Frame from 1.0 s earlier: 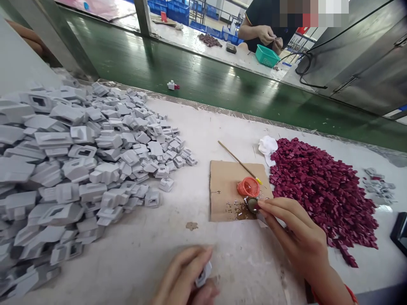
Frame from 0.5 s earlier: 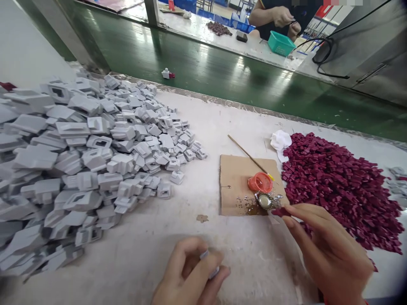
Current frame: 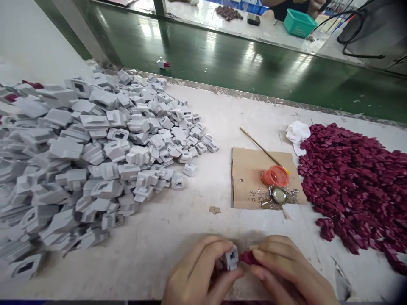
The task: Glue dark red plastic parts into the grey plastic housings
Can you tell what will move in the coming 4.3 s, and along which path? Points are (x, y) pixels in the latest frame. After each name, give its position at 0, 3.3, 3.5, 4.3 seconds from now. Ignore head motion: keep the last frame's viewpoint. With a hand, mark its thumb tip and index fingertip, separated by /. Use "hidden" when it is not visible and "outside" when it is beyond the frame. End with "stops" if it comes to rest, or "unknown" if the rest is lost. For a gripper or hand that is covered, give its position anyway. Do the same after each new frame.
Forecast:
grey plastic housing: hidden (259, 250) (259, 250) (255, 241)
dark red plastic part: hidden hidden (305, 201) (267, 247)
right hand: (258, 267)/(254, 258) (302, 206)/(293, 200) (313, 210)/(311, 202) (280, 261)/(274, 253)

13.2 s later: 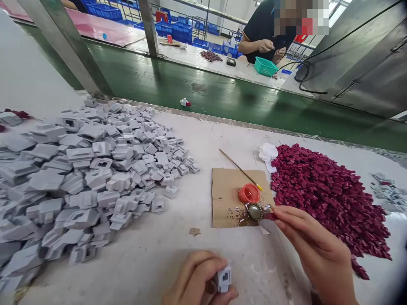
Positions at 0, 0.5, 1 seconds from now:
dark red plastic part: (270, 216) (254, 243) (235, 275)
right hand: (279, 224)/(273, 215) (272, 222)/(258, 216) (248, 286)/(237, 278)

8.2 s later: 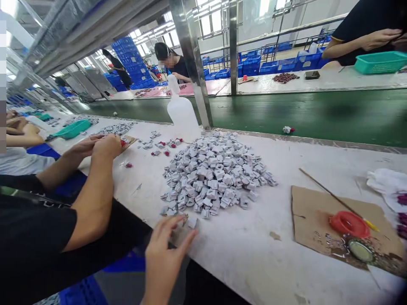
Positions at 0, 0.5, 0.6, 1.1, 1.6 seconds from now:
grey plastic housing: (192, 222) (238, 246) (249, 252) (319, 289) (318, 286)
dark red plastic part: hidden outside (396, 262) (366, 250) (358, 292)

